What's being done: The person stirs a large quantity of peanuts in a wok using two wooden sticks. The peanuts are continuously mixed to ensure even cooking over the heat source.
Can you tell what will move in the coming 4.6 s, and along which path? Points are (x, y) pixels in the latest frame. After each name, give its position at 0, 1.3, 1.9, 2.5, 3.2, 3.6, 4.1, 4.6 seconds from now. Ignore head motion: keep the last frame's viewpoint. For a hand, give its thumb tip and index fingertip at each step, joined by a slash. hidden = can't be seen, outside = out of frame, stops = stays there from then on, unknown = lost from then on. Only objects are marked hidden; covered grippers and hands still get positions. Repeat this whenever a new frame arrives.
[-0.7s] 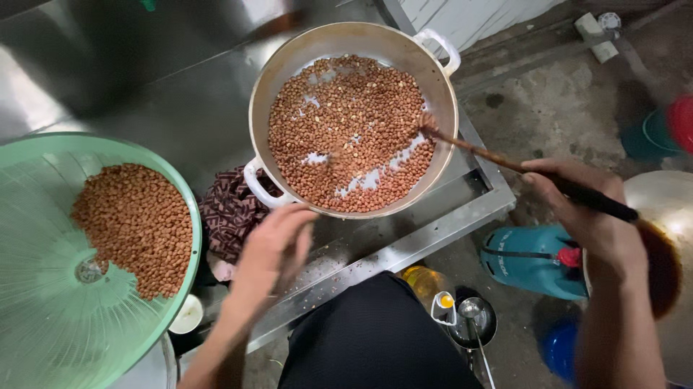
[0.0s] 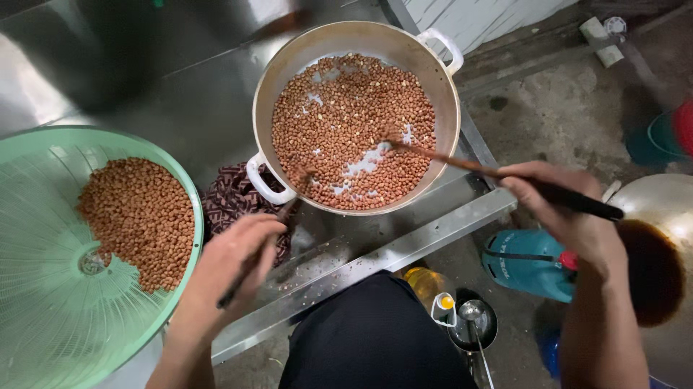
long wooden stick with black handle: (505, 177) (463, 167) (452, 161) (399, 172) (473, 146) (431, 223) (418, 167) (461, 207)
wooden stick with dark handle: (265, 240) (310, 188) (316, 178) (333, 203) (261, 181) (295, 238) (385, 187) (278, 208)
left hand: (272, 243)/(281, 227) (316, 188)/(319, 174) (322, 181)/(330, 164) (342, 214)/(347, 198) (266, 181)/(270, 167) (292, 246)/(298, 232) (389, 189)/(394, 173) (284, 221)/(285, 204)
right hand: (510, 187)/(504, 176) (469, 189)/(471, 172) (458, 180)/(458, 164) (407, 187)/(406, 171) (479, 165)/(480, 148) (439, 244)/(437, 226) (427, 186)/(426, 171) (462, 230)/(464, 216)

